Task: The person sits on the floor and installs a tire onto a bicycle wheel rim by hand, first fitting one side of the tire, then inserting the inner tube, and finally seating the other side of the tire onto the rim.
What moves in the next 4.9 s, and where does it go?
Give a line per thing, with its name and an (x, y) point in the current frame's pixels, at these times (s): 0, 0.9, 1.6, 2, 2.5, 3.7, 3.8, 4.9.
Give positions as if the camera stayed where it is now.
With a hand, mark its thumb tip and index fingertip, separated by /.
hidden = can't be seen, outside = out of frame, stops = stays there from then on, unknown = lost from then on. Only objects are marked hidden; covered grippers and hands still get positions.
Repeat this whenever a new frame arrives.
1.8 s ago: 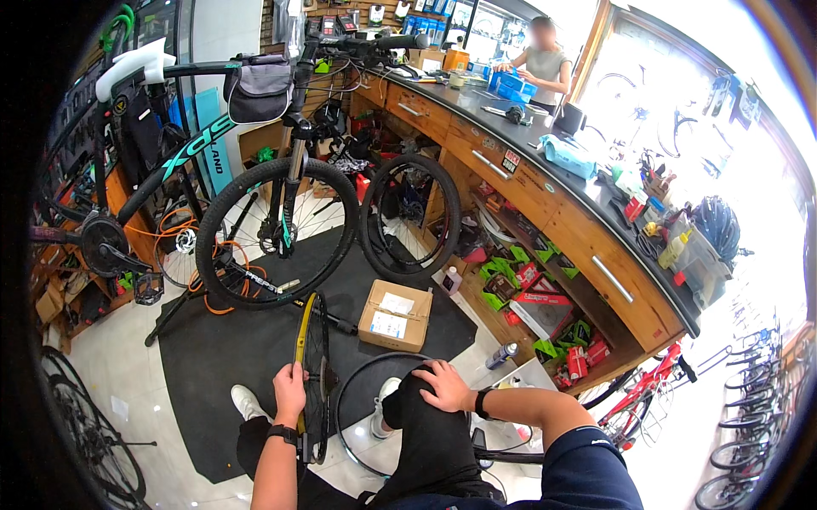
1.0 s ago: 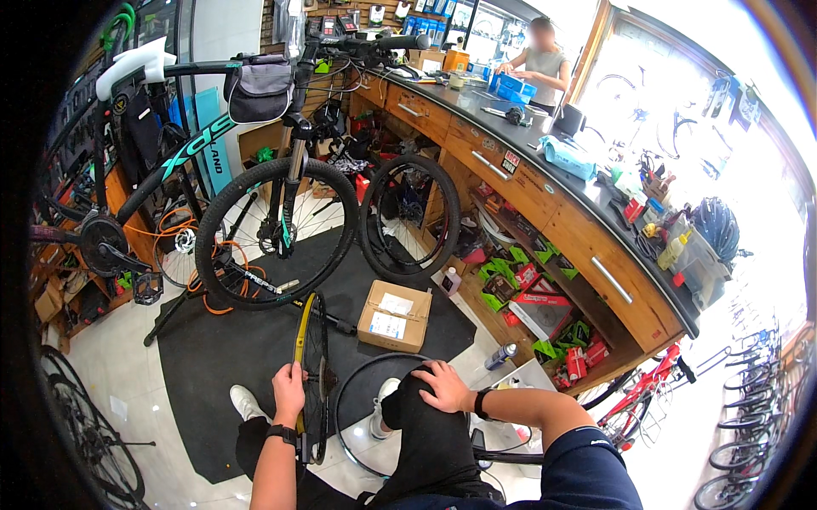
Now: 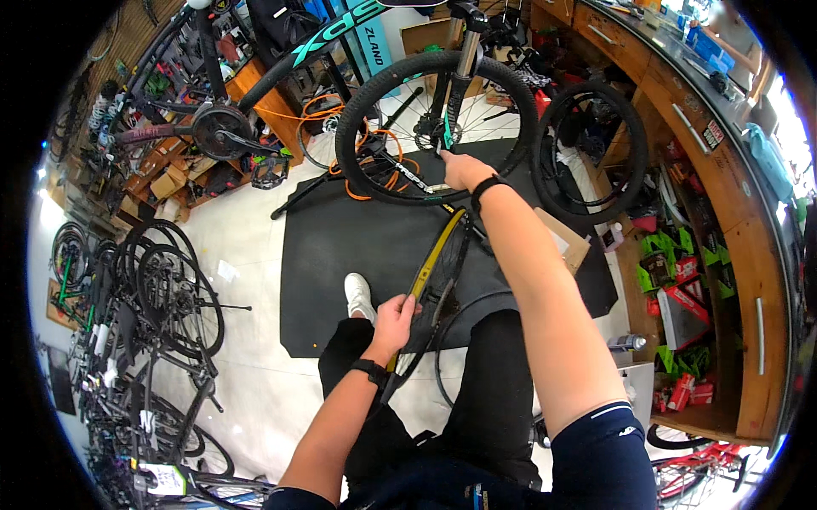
right hand: (456, 171)/(445, 153) (439, 162)/(441, 144) outside outside outside (618, 57)/(619, 71) (618, 57)/(619, 70) (549, 297)/(559, 302)

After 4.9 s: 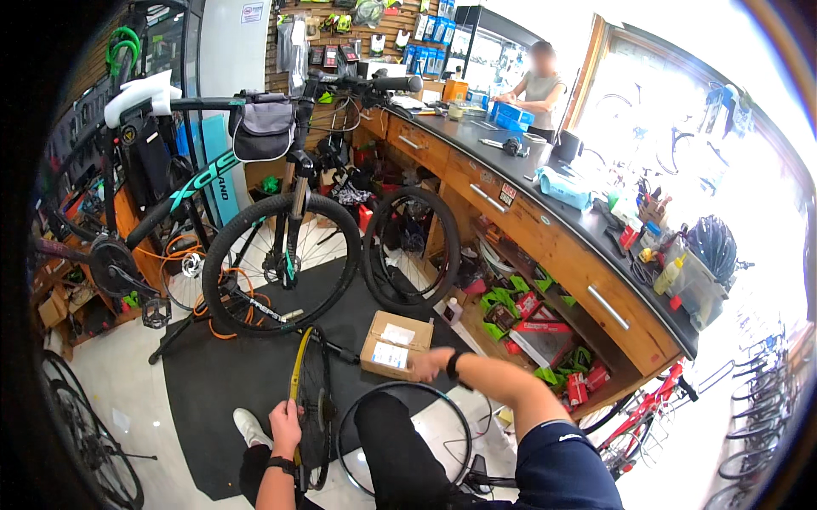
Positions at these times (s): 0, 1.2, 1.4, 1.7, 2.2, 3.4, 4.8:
bicycle wheel with yellow rim tape: (310, 408) (318, 409) (321, 406) (320, 402) (328, 386) (317, 388) (321, 373)
left hand: (293, 397)/(300, 408) (303, 399)/(309, 410) (299, 400)/(306, 412) (299, 400)/(306, 412) (291, 401)/(301, 413) (287, 379)/(297, 394) (289, 386)/(300, 402)
right hand: (411, 373)/(421, 374) (415, 388)/(425, 389) (410, 414)/(403, 432) (412, 423)/(396, 429) (410, 429)/(401, 432) (434, 422)/(435, 428) (436, 262)/(452, 259)

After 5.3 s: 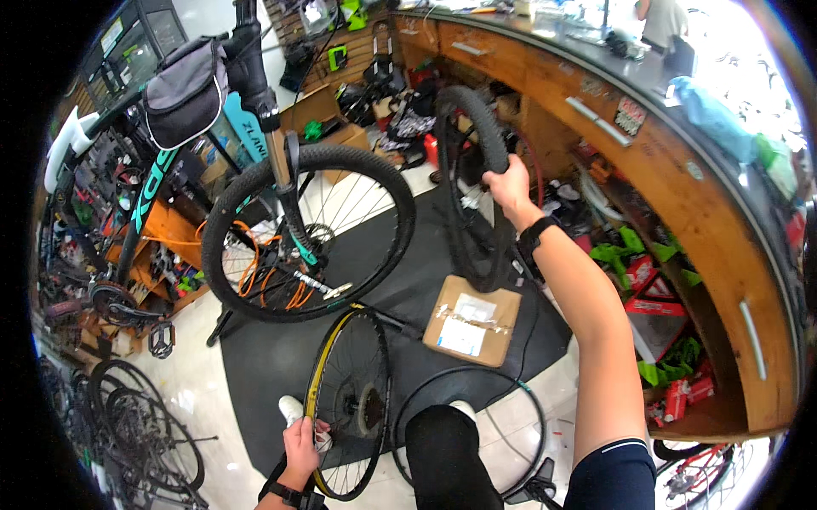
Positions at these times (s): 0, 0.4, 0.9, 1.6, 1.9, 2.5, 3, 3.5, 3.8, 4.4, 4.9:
bicycle wheel with yellow rim tape: (349, 403) (346, 422) (321, 458) (297, 490) (293, 499) (294, 506) (294, 507) outside outside outside (303, 509)
black knobby bicycle tire: (476, 189) (549, 323) outside (253, 478) (258, 509) outside outside outside outside outside outside
left hand: (306, 416)/(323, 427) (312, 414)/(324, 423) (294, 430)/(312, 436) (267, 473)/(278, 473) (273, 487)/(280, 486) (285, 496)/(289, 488) (270, 490)/(282, 486) (262, 490)/(275, 489) (260, 490)/(271, 488) (265, 498)/(280, 497) (274, 498)/(290, 500)
right hand: (489, 174)/(499, 163) (568, 237)/(576, 213) (653, 392)/(642, 342) (287, 422)/(278, 386) (363, 451)/(354, 421) (391, 461)/(384, 431) (408, 486)/(398, 452) (409, 509)/(412, 481) outside/(370, 482) (259, 488)/(268, 458) (263, 487)/(264, 458)

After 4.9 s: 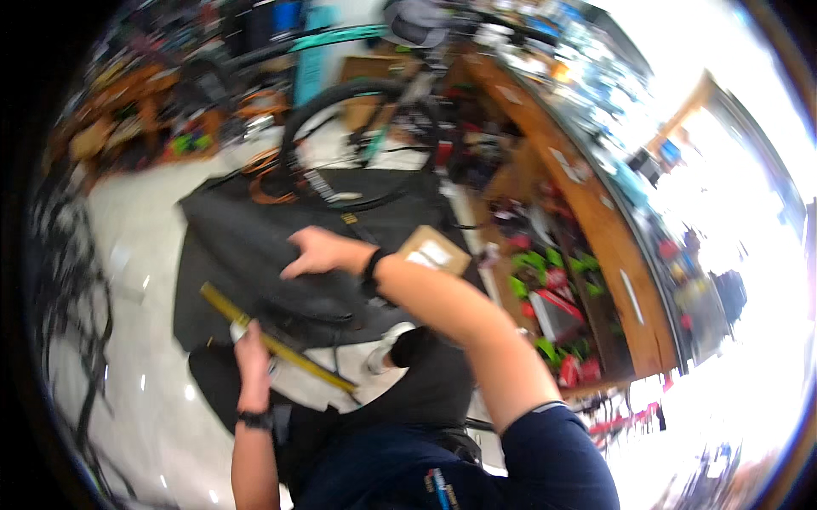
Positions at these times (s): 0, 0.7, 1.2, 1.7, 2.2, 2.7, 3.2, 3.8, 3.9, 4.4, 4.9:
bicycle wheel with yellow rim tape: (277, 342) (287, 326) (292, 314) (298, 316) (293, 318) (288, 319) (285, 317) (282, 314) (281, 315) (281, 314) (259, 318)
black knobby bicycle tire: (281, 274) (310, 281) (314, 273) (312, 286) (304, 290) (301, 293) (300, 300) (299, 296) (298, 297) (296, 296) (270, 298)
left hand: (253, 320)/(267, 330) (254, 298)/(264, 298) (259, 286)/(269, 287) (277, 298)/(287, 297) (274, 293)/(283, 286) (271, 295)/(273, 287) (257, 293)/(268, 287) (256, 293)/(265, 285) (255, 294)/(265, 285) (258, 293)/(263, 284) (277, 288)/(278, 274)
right hand: (290, 277)/(294, 257) (320, 292)/(319, 262) (332, 287)/(330, 256) (343, 308)/(337, 278) (330, 312)/(324, 282) (327, 318)/(328, 274) (453, 326)/(463, 308) (459, 326)/(467, 310) (459, 326)/(467, 310) (457, 323)/(466, 306) (467, 318)/(471, 304)

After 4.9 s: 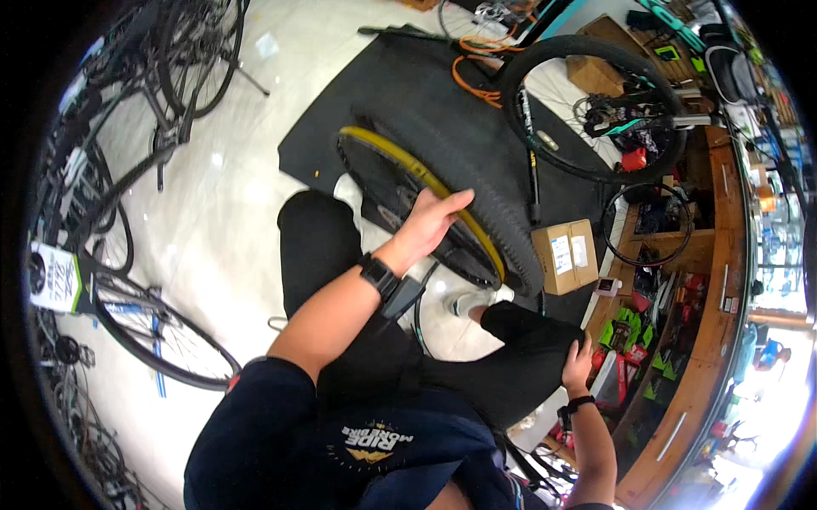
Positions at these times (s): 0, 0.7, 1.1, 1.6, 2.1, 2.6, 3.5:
bicycle wheel with yellow rim tape: (420, 208) (421, 209) (430, 206) (459, 213) (455, 215) (450, 211) (448, 212)
black knobby bicycle tire: (449, 198) (442, 193) (467, 188) (504, 193) (503, 213) (493, 208) (492, 209)
left hand: (469, 196)/(474, 179) (484, 203)/(495, 195) (495, 214)/(500, 205) (472, 201)/(478, 203) (464, 193)/(474, 202) stops
right hand: (577, 343)/(587, 333) (490, 247)/(510, 192) (526, 214)/(545, 179) (493, 213)/(522, 174) (481, 228)/(508, 179) (475, 220)/(498, 180) (477, 219)/(497, 182)

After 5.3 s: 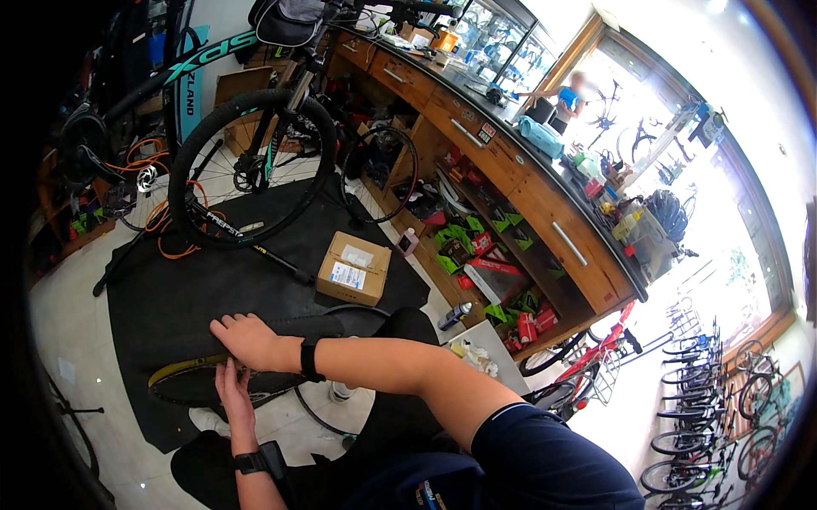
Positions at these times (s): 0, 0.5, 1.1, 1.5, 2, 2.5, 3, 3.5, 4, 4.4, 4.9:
bicycle wheel with yellow rim tape: (230, 379) (229, 379) (229, 379) (229, 379) (230, 379) (227, 378) (282, 400) stops
black knobby bicycle tire: (240, 346) (240, 346) (239, 346) (240, 346) (241, 346) (232, 347) (241, 351) (253, 357) (257, 359) (259, 368) (265, 368)
left hand: (226, 362)/(230, 355) (227, 362)/(231, 353) (226, 361)/(230, 355) (226, 361)/(230, 357) (227, 361)/(230, 355) (231, 360)/(233, 353) (195, 350)/(180, 320) (260, 285)/(262, 220) (213, 392)/(200, 354) (216, 407)/(200, 364) (220, 409)/(203, 373)

